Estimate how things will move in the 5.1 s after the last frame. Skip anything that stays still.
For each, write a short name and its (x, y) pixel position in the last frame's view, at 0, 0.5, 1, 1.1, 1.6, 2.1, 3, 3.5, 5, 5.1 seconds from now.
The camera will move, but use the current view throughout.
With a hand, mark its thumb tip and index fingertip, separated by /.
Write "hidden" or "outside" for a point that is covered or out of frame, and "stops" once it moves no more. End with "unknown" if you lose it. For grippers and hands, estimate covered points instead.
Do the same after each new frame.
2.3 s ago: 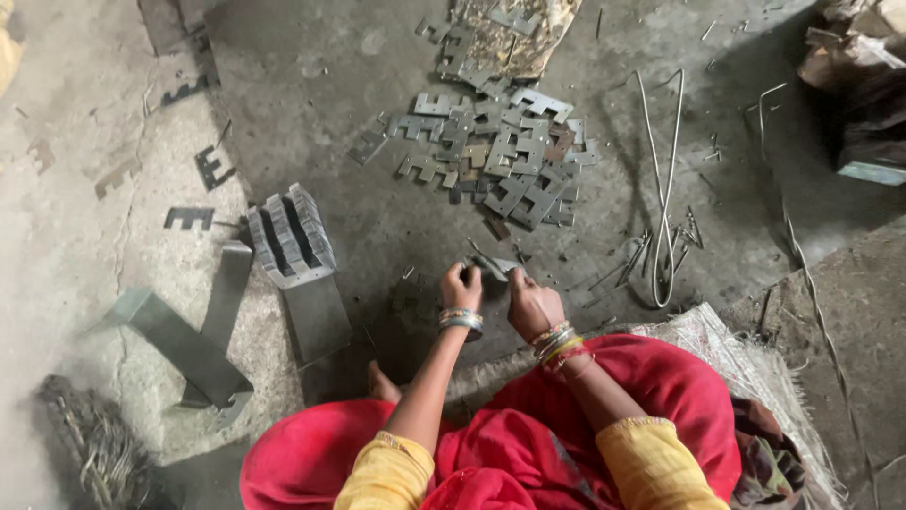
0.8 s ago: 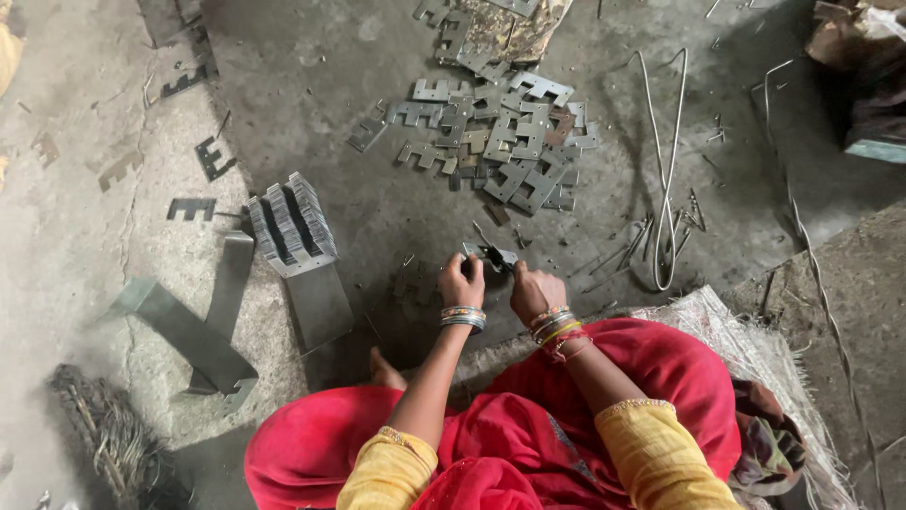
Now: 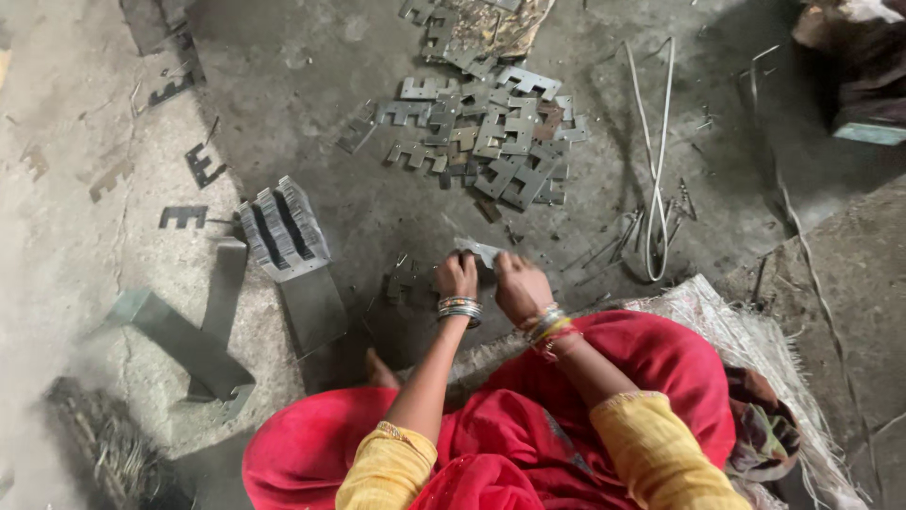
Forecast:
E-shaped metal blade tool with wrapped grip: (474, 246) (507, 237) (544, 207) (544, 202) (531, 200) (539, 209) (524, 208) (526, 205) (538, 216) (501, 228)
grey E-shaped metal plate: (483, 254) (481, 263) (452, 292) (452, 292) (452, 292) (452, 292) (452, 292) hidden hidden hidden
olive-grey E-shaped metal plate: (418, 156) (418, 156) (418, 156) (418, 156) (425, 167) (430, 261) hidden hidden (432, 260) (432, 260)
silver-grey E-shaped metal plate: (443, 119) (443, 119) (443, 119) (443, 119) (443, 119) (443, 119) (456, 111) (485, 211) (496, 261) (492, 259)
left hand: (468, 253)/(467, 261) (463, 260)/(462, 268) (422, 228)/(407, 232) (428, 201)/(414, 193) (402, 170)/(400, 176) (399, 262)/(398, 265) (458, 156)/(437, 149) (468, 232)/(453, 240) (484, 253)/(479, 261) (488, 254)/(480, 259)
right hand: (508, 279)/(503, 262) (529, 260)/(532, 254) (558, 233)/(559, 226) (554, 229)/(558, 223) (547, 226)/(545, 219) (552, 226)/(550, 226) (544, 237)/(540, 225) (545, 229)/(538, 222) (537, 252)/(552, 240) (517, 262)/(526, 255)

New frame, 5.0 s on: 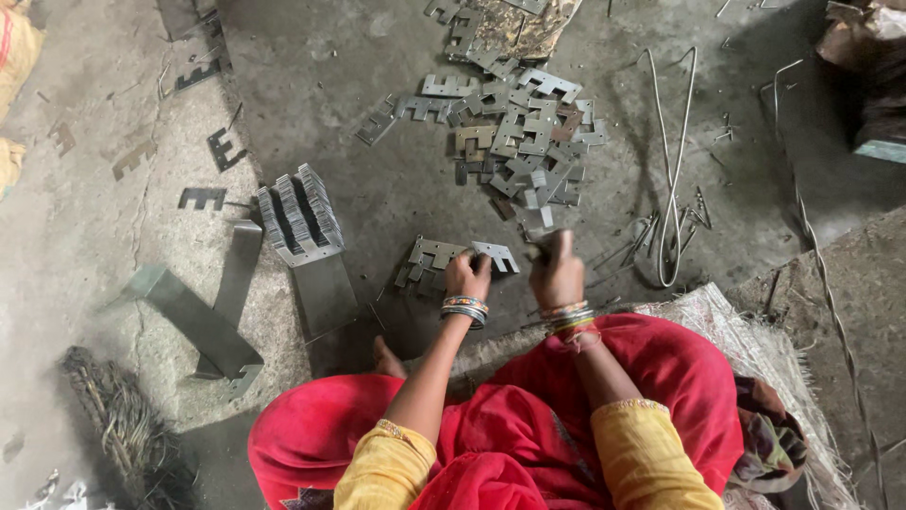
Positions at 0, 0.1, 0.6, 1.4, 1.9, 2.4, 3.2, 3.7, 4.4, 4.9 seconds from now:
E-shaped metal blade tool with wrapped grip: (538, 217) (502, 227) (493, 236) (499, 243) (509, 233) (491, 243) (509, 238) (546, 226) (568, 203) (559, 210)
silver-grey E-shaped metal plate: (494, 256) (490, 254) (491, 258) (495, 252) (493, 266) (492, 256) (489, 261) (490, 254) (469, 253) hidden
left hand: (484, 252)/(479, 259) (488, 253)/(480, 258) (486, 251)/(479, 262) (487, 257)/(482, 265) (486, 256)/(480, 265) (484, 255)/(478, 264) (481, 255)/(475, 258) (476, 253)/(462, 256) (520, 168)/(506, 159) (529, 122)/(533, 113)
right hand: (536, 253)/(551, 241) (515, 261)/(525, 255) (515, 271)/(514, 258) (515, 283)/(514, 268) (524, 276)/(525, 264) (516, 283)/(512, 272) (525, 288)/(524, 265) (566, 271)/(560, 261) (563, 247)/(562, 232) (549, 246)/(551, 234)

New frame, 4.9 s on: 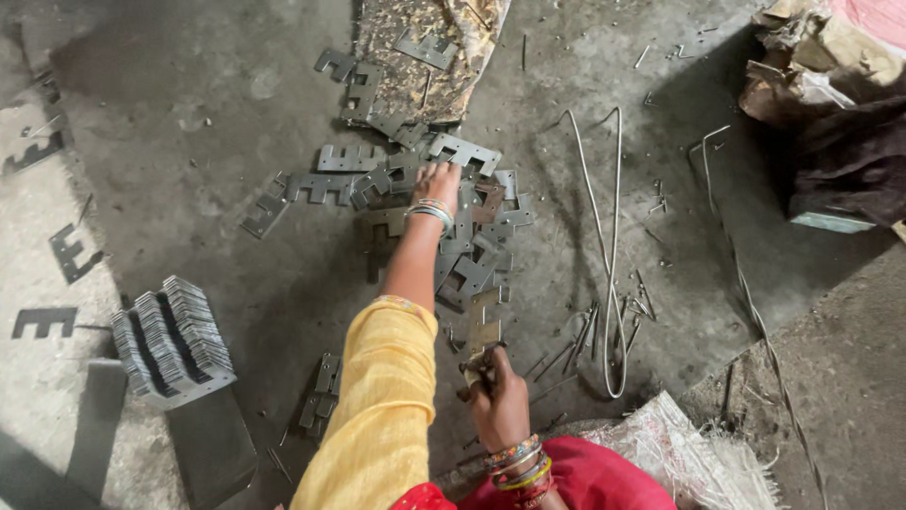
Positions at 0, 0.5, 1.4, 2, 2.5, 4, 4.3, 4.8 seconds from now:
E-shaped metal blade tool with wrapped grip: (486, 326) (476, 323) (411, 392) (412, 396) (420, 412) (518, 357) (537, 336) (529, 327)
grey E-shaped metal plate with holes: (450, 198) (390, 322) (398, 432) (408, 413) (428, 417) (390, 378) (405, 375) (405, 375)
blue-grey E-shaped metal plate: (424, 278) (424, 278) (424, 278) (424, 278) (424, 278) (424, 278) (424, 278) (444, 247)
left hand: (449, 183)/(454, 170) (378, 303)/(363, 294) (399, 389)/(393, 399) (408, 382)/(397, 391) (406, 391)/(401, 392) (364, 373)/(346, 376) (405, 326)/(384, 313) (436, 291)/(426, 276)
right hand: (476, 375)/(478, 358) (477, 376)/(496, 344) (437, 443)/(439, 437) (441, 446)/(440, 436) (452, 453)/(445, 441) (507, 416)/(496, 402) (505, 378)/(506, 361) (501, 377)/(500, 361)

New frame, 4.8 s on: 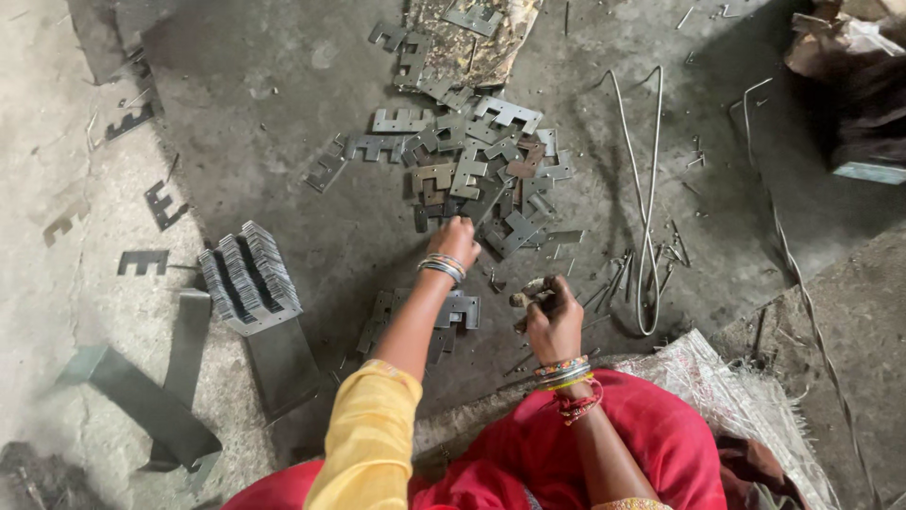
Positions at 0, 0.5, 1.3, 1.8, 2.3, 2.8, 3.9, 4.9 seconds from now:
E-shaped metal blade tool with wrapped grip: (558, 258) (555, 260) (536, 263) (544, 263) (537, 260) (485, 271) (474, 271) (518, 268)
blue-grey E-shaped metal plate: (483, 203) (474, 214) (481, 230) (475, 259) (478, 252) (474, 266) (490, 270) (473, 280)
left hand: (475, 243)/(466, 229) (443, 235)/(436, 233) (471, 212)/(460, 196) (461, 245)/(449, 241) (460, 240)/(454, 226) (465, 267)/(460, 276) (468, 266)/(462, 276) (461, 277)/(453, 286)
right hand: (531, 302)/(531, 287) (530, 300)/(530, 289) (520, 306)/(518, 297) (524, 304)/(522, 292) (525, 302)/(552, 272) (498, 315)/(488, 307) (501, 328)/(496, 315) (524, 310)/(531, 294)

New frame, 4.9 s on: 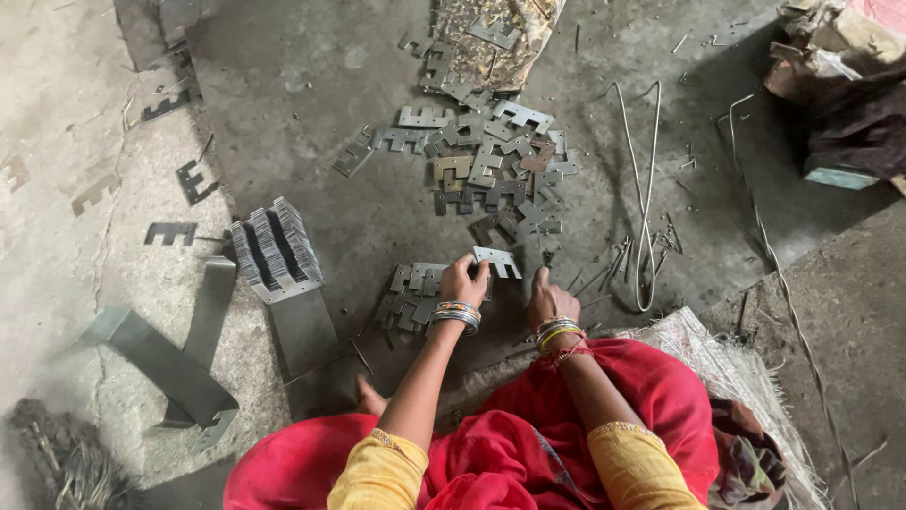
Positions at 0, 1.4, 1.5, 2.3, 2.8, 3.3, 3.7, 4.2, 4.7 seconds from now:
E-shaped metal blade tool with wrapped grip: (535, 256) (526, 218) (490, 248) (505, 228) (495, 206) (506, 227) (501, 216) (565, 214) (608, 183)
blue-grey E-shaped metal plate: (497, 262) (496, 263) (493, 258) (494, 260) (494, 255) (489, 261) (491, 260) (446, 275) (432, 275)
grey E-shaped steel plate: hidden hidden hidden hidden hidden hidden hidden (495, 215) (515, 213)
left hand: (488, 258)/(479, 267) (487, 264)/(484, 267) (486, 260)/(475, 258) (490, 260)/(486, 261) (485, 256)/(481, 261) (482, 261)/(480, 263) (480, 260)/(478, 262) (422, 279)/(413, 282) (516, 240)/(511, 226)
right hand: (539, 293)/(545, 280) (522, 260)/(526, 246) (506, 283)/(511, 271) (524, 270)/(529, 249) (514, 271)/(516, 247) (509, 274)/(506, 258) (511, 275)/(507, 259) (571, 251)/(568, 241) (608, 225)/(602, 218)

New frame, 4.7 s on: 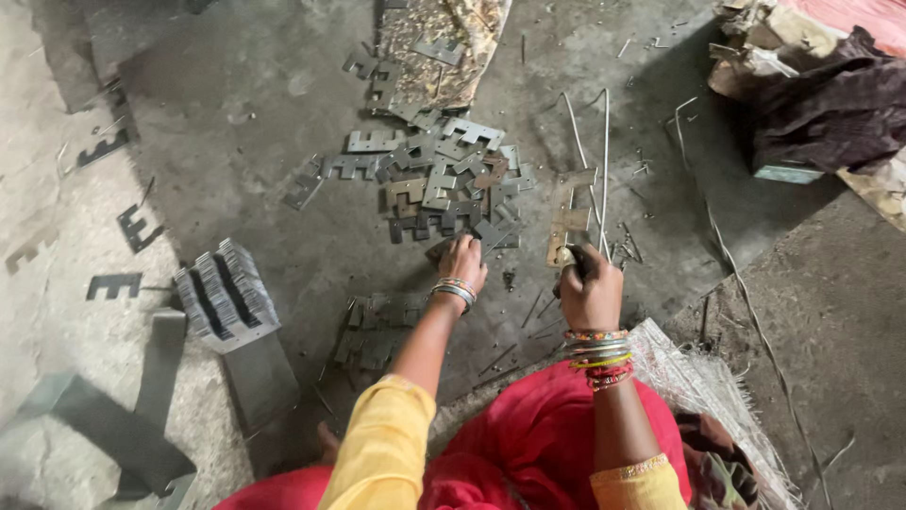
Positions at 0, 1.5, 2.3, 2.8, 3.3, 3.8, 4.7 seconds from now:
E-shaped metal blade tool with wrapped grip: (571, 215) (485, 266) (437, 276) (459, 268) (466, 254) (516, 251) (530, 213)
grey E-shaped steel plate: (477, 244) (446, 293) (440, 292) (445, 294) (451, 299) (419, 311) (433, 312)
left hand: (484, 264)/(477, 250) (436, 285)/(427, 285) (442, 285)/(434, 289) (442, 292)/(440, 296) (441, 291)/(438, 296) (392, 314)/(381, 320) (439, 214)/(436, 211)
right hand: (573, 262)/(567, 253) (502, 302)/(505, 302) (468, 316)/(469, 303) (471, 313)/(468, 298) (479, 308)/(478, 290) (526, 291)/(523, 284) (529, 255)/(528, 255)

